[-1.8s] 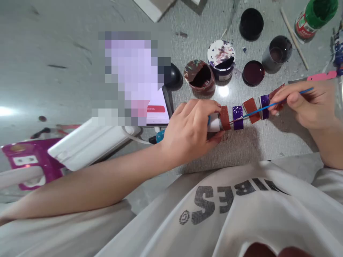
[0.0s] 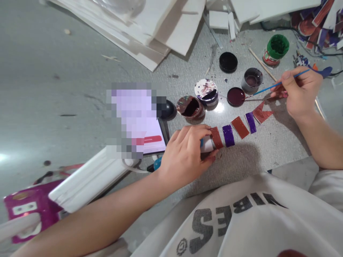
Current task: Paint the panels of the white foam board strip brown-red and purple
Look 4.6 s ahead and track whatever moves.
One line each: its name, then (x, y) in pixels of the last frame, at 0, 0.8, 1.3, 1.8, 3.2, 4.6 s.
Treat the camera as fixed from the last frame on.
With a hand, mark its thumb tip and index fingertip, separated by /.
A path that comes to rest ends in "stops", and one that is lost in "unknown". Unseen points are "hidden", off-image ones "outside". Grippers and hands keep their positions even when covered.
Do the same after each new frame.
right hand: (283, 71)/(279, 81) (293, 64)/(285, 78) (286, 66)/(281, 82) (286, 64)/(282, 82) (292, 64)/(282, 78) (278, 72)/(279, 77)

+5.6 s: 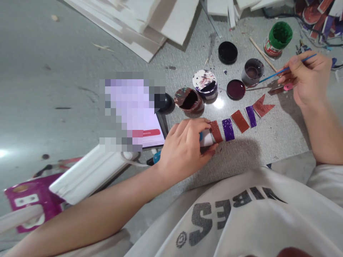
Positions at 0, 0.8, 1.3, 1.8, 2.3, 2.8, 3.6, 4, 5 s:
thin blue paintbrush: (280, 72) (302, 58) (311, 71) (285, 76) (289, 75) (289, 76) (314, 69) (302, 67) (271, 86)
left hand: (211, 141)/(210, 127) (212, 142)/(210, 121) (211, 141)/(210, 121) (211, 142)/(209, 122) (216, 142)/(208, 120) (218, 143)/(202, 115) (212, 143)/(199, 118) (213, 143)/(200, 121) (206, 142)/(201, 122)
right hand: (287, 55)/(287, 66) outside/(314, 51) (267, 109)/(294, 81) (268, 112)/(264, 97) (265, 111)/(267, 97) (269, 109)/(268, 95) (339, 54)/(297, 71) (324, 47)/(300, 68) (279, 80)/(266, 89)

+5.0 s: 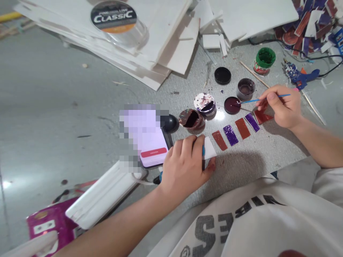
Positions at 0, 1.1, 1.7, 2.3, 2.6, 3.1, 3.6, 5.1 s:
thin blue paintbrush: (263, 99) (260, 102) (259, 101) (261, 101) (263, 98) (263, 100) (270, 93) (273, 94)
right hand: (267, 94)/(259, 102) (263, 100)/(255, 106) (262, 98)/(255, 105) (263, 94)/(257, 102) (264, 94)/(258, 102) (263, 95)/(257, 103) (275, 78)/(267, 92) (280, 80)/(271, 94)

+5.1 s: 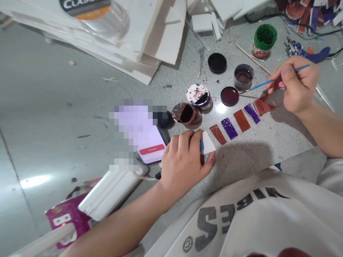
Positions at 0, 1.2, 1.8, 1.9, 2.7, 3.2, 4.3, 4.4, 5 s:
thin blue paintbrush: (274, 80) (273, 75) (275, 72) (277, 69) (274, 72) (274, 70) (273, 74) (274, 71) (284, 64)
right hand: (282, 62)/(272, 80) (282, 56)/(270, 74) (281, 57)/(271, 70) (280, 57)/(270, 70) (275, 61)/(267, 73) (275, 61)/(267, 72) (272, 64)/(265, 74) (273, 64)/(265, 75) (290, 48)/(277, 64)

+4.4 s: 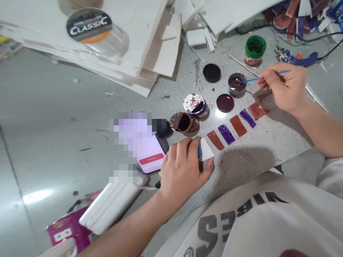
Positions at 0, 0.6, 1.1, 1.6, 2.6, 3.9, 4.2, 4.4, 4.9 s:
thin blue paintbrush: (265, 77) (273, 70) (275, 67) (280, 63) (269, 100) (277, 104) (291, 59) (280, 66) (265, 73)
right hand: (262, 71)/(257, 81) (277, 56)/(267, 71) (283, 51)/(272, 66) (297, 43)/(283, 61) (269, 97)/(259, 101) (280, 117)/(264, 107) (264, 91)/(281, 87) (261, 113)/(270, 92) (266, 111)/(265, 103)

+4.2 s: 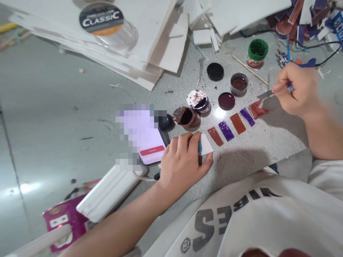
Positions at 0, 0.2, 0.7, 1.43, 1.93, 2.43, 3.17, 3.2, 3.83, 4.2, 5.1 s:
thin blue paintbrush: (289, 63) (280, 69) (265, 75) (278, 65) (290, 49) (220, 60) (228, 51) (227, 51) (231, 106) (240, 104) (231, 101)
foam board strip with brown-red and purple panels: (232, 126) (233, 127) (234, 125) (239, 121) (240, 120) (239, 125) stops
left hand: (208, 151)/(199, 134) (209, 151)/(200, 133) (210, 150)/(199, 134) (211, 148)/(199, 135) (212, 148)/(204, 136) (215, 147)/(208, 135) (220, 152)/(214, 142) (221, 153)/(214, 142) (220, 158)/(213, 149) (218, 158)/(213, 148) (215, 156)/(212, 148)
right hand: (264, 91)/(280, 89) (260, 113)/(270, 93) (265, 112)/(264, 104) (271, 106)/(272, 93) (266, 98)/(264, 87) (215, 114)/(203, 83) (226, 107)/(195, 81) (228, 105)/(195, 82) (243, 117)/(219, 106) (236, 106)/(233, 110) (221, 101)/(223, 106)

